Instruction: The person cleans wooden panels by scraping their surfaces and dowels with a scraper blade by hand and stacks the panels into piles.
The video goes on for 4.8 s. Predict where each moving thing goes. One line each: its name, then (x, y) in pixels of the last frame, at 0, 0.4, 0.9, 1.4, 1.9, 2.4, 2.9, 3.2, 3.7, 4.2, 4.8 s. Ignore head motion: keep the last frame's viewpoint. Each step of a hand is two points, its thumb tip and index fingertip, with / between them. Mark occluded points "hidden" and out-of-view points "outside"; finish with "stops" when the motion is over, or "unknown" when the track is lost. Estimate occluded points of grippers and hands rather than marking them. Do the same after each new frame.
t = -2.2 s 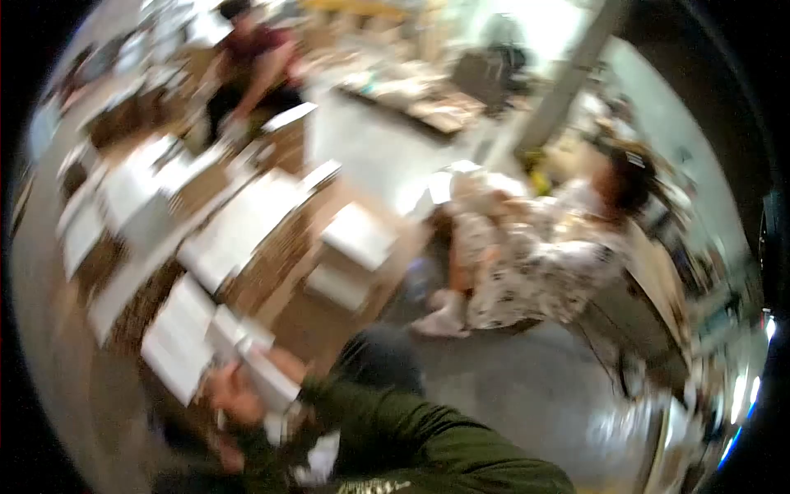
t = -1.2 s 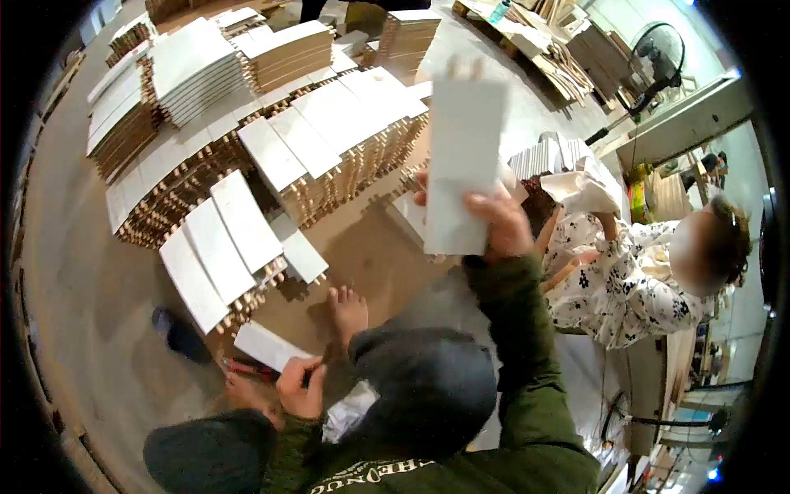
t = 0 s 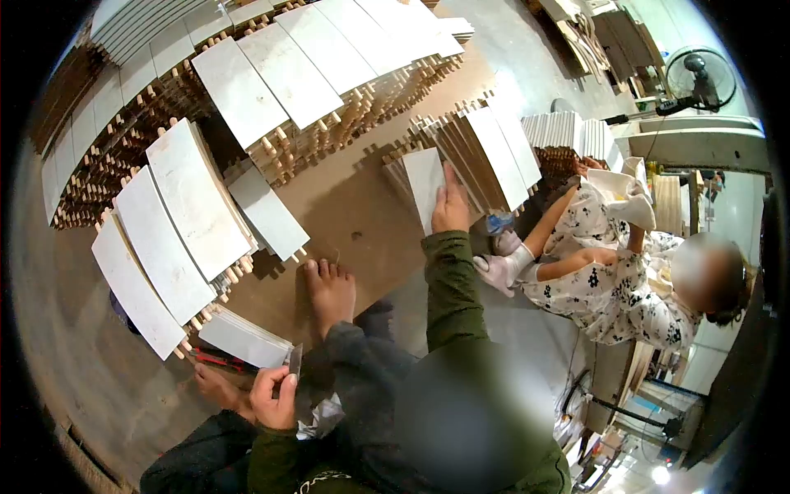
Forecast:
white wooden panel with dowels: (268, 212) (268, 212) (267, 211) (360, 273) (358, 273) (350, 270) (339, 247) (345, 241) (367, 237) (378, 240) (389, 235)
metal scraper blade: (295, 362) (297, 359) (290, 327) hidden hidden hidden hidden hidden (313, 270) (329, 265) (336, 284)
left hand: (292, 378)/(288, 373) (293, 376)/(290, 370) (286, 341)/(283, 334) (308, 245)/(305, 237) (326, 274)/(331, 264) (337, 284)/(338, 275) (332, 281)/(330, 275) (326, 277)/(327, 273) (309, 285)/(308, 282) (346, 282)/(328, 264) (334, 286)/(328, 275)
right hand: (428, 192)/(446, 170) (415, 196)/(439, 171) (283, 252)/(293, 209) (393, 275)/(357, 280) (393, 275)/(361, 287) (385, 272)/(357, 285) (375, 254)/(344, 255) (382, 251)/(348, 258) (378, 257)/(354, 239) (359, 272)/(368, 240) (384, 252)/(383, 227)

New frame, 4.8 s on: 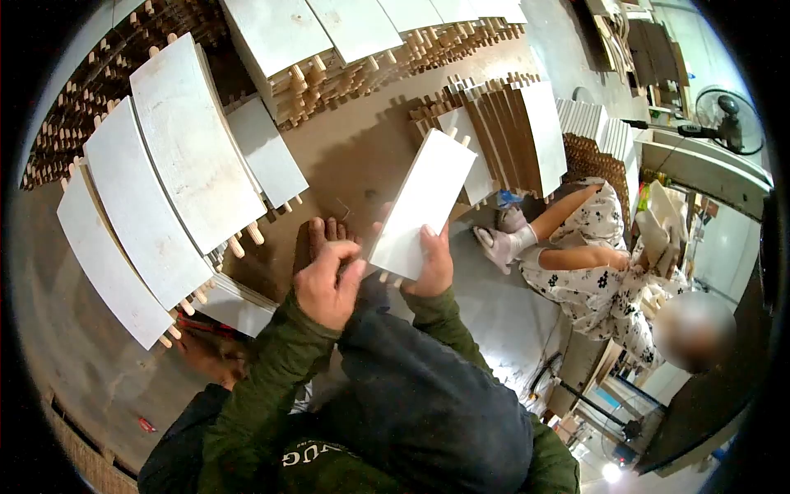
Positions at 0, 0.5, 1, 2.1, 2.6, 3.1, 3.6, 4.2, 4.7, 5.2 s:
white wooden panel with dowels: (421, 205) (433, 205) (427, 205) (398, 224) (393, 231) (399, 233) (407, 231) (400, 231) (402, 232) (391, 236)
metal scraper blade: (362, 259) (369, 264) (368, 264) (392, 196) (400, 297) (399, 310) (399, 323) (385, 276) (343, 204) (359, 210)
left hand: (360, 262)/(352, 247) (371, 275)/(356, 255) (367, 275)/(355, 254) (367, 214)/(376, 196) (370, 303)/(386, 288) (359, 301)/(372, 291) (369, 326)/(382, 314) (360, 280)/(367, 271) (332, 229)/(336, 213) (341, 222)/(350, 209)
right hand: (424, 229)/(418, 197) (454, 223)/(424, 196) (454, 225)/(421, 196) (434, 231)/(391, 222) (424, 240)/(383, 227) (430, 242)/(386, 230) (438, 243)/(396, 226) (432, 244)/(388, 230) (436, 242)/(394, 231) (426, 244)/(380, 233)

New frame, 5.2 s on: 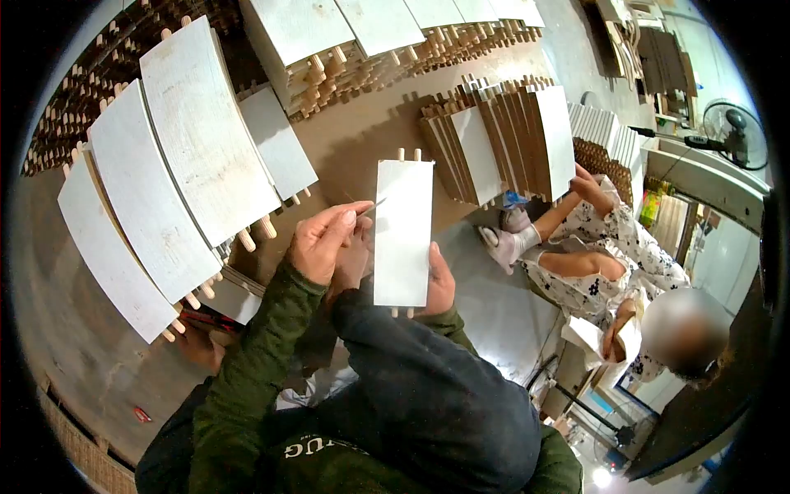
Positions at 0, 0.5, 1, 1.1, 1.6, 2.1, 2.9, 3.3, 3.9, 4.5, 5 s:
white wooden panel with dowels: (402, 233) (404, 233) (403, 238) (403, 238) (408, 237) (414, 224) (427, 208) (425, 204) (447, 194) (414, 212) (404, 219)
metal scraper blade: (372, 206) (378, 171) (389, 203) (387, 218) (402, 299) (400, 281) (400, 318) (401, 221) (391, 281) (389, 192) (360, 173)
left hand: (354, 218)/(363, 204) (357, 186)/(364, 165) (363, 218)/(376, 200) (365, 230)/(378, 213) (372, 309)/(389, 293) (371, 274)/(388, 264) (367, 305)/(383, 297) (377, 235)/(388, 220) (367, 274)/(378, 265) (373, 203)/(368, 198) (383, 176)/(364, 161)
right hand: (437, 243)/(391, 230) (437, 243)/(389, 235) (434, 248)/(392, 239) (432, 249)/(392, 239) (438, 248)/(399, 236) (441, 237)/(401, 227) (432, 232)/(416, 220) (437, 227)/(422, 209) (450, 219)/(440, 201) (427, 240)/(413, 219) (411, 252)/(400, 228)

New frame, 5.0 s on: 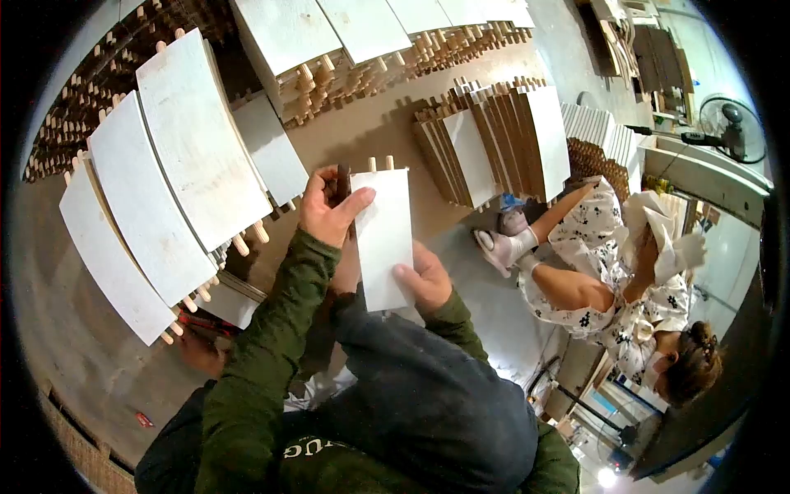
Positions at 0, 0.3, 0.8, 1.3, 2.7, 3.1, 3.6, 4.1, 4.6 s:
white wooden panel with dowels: (384, 238) (396, 237) (389, 236) (399, 247) (226, 303) stops
metal scraper blade: (343, 188) (345, 215) (351, 279) hidden hidden (288, 346) (278, 409) outside hidden
left hand: (367, 191)/(348, 174) (383, 224)/(367, 203) (377, 283)/(371, 268) (359, 292)/(353, 277) (252, 342)/(235, 336) (298, 342)/(295, 337) (301, 413)/(302, 388) outside unknown
right hand: (398, 267)/(388, 241) (405, 265)/(396, 238) (406, 262)/(405, 235) (416, 261)/(419, 238) (306, 277)/(310, 250) (306, 259)/(307, 241) (303, 240)/(305, 226) (391, 406)/(378, 375) (429, 407)/(421, 362)

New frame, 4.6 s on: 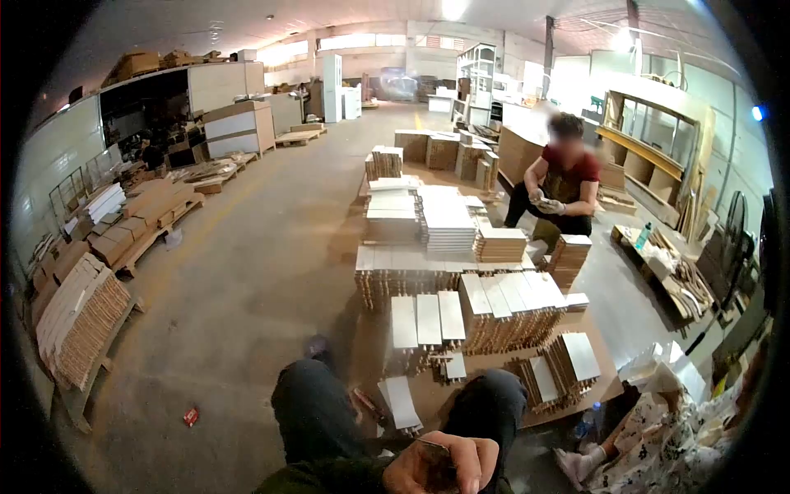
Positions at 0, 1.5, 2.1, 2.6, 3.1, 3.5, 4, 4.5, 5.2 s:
white wooden panel with dowels: (454, 366) (459, 365) (506, 371) (503, 376) (498, 374) (504, 376) (502, 375) (496, 384) (509, 382)
metal scraper blade: (434, 459) hidden (476, 375) (504, 346) (500, 345) (498, 344) (492, 348) (486, 351) (486, 352)
left hand: outside/(470, 490) (434, 414)/(434, 416) (474, 374)/(476, 373) (496, 349)/(501, 346) (494, 366)/(499, 362) (490, 350)/(493, 345) (498, 388)/(503, 383) (488, 356)/(485, 351) (490, 355)/(486, 352)
right hand: (493, 422)/(495, 413) (450, 373)/(458, 354) (519, 378)/(500, 376) (517, 378)/(501, 382) (513, 379)/(496, 381) (522, 383)/(504, 378) (516, 381)/(499, 381) (506, 389)/(497, 388) (519, 382)/(513, 377)

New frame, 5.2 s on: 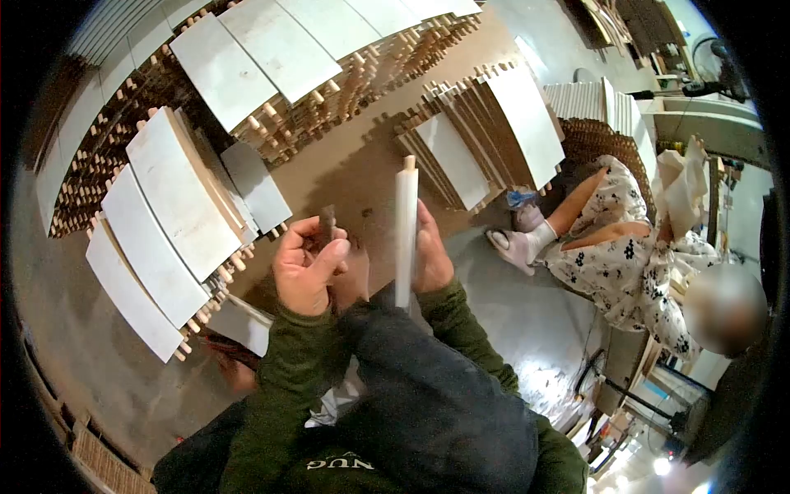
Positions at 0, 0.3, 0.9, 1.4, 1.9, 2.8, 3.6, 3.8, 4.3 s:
white wooden panel with dowels: (406, 237) (418, 237) (384, 232) (383, 225) (383, 231) (394, 244) (396, 257) (397, 256) (403, 243)
metal scraper blade: (326, 227) (339, 226) (418, 268) (430, 277) (405, 256) hidden hidden hidden hidden
left hand: (340, 240)/(327, 221) (331, 235)/(335, 222) (391, 267)/(409, 246) (400, 283)/(417, 269) (382, 252)/(390, 239) (364, 228)/(369, 215) (372, 244)/(381, 224) (359, 231)/(363, 218) (400, 272)/(408, 258)
right hand: (432, 236)/(409, 209) (450, 227)/(400, 223) (424, 223)/(377, 222) (426, 225)/(381, 211) (420, 225)/(379, 222) (426, 230)/(397, 243) (432, 251)/(394, 273) (427, 246)/(390, 253) (448, 234)/(398, 231)

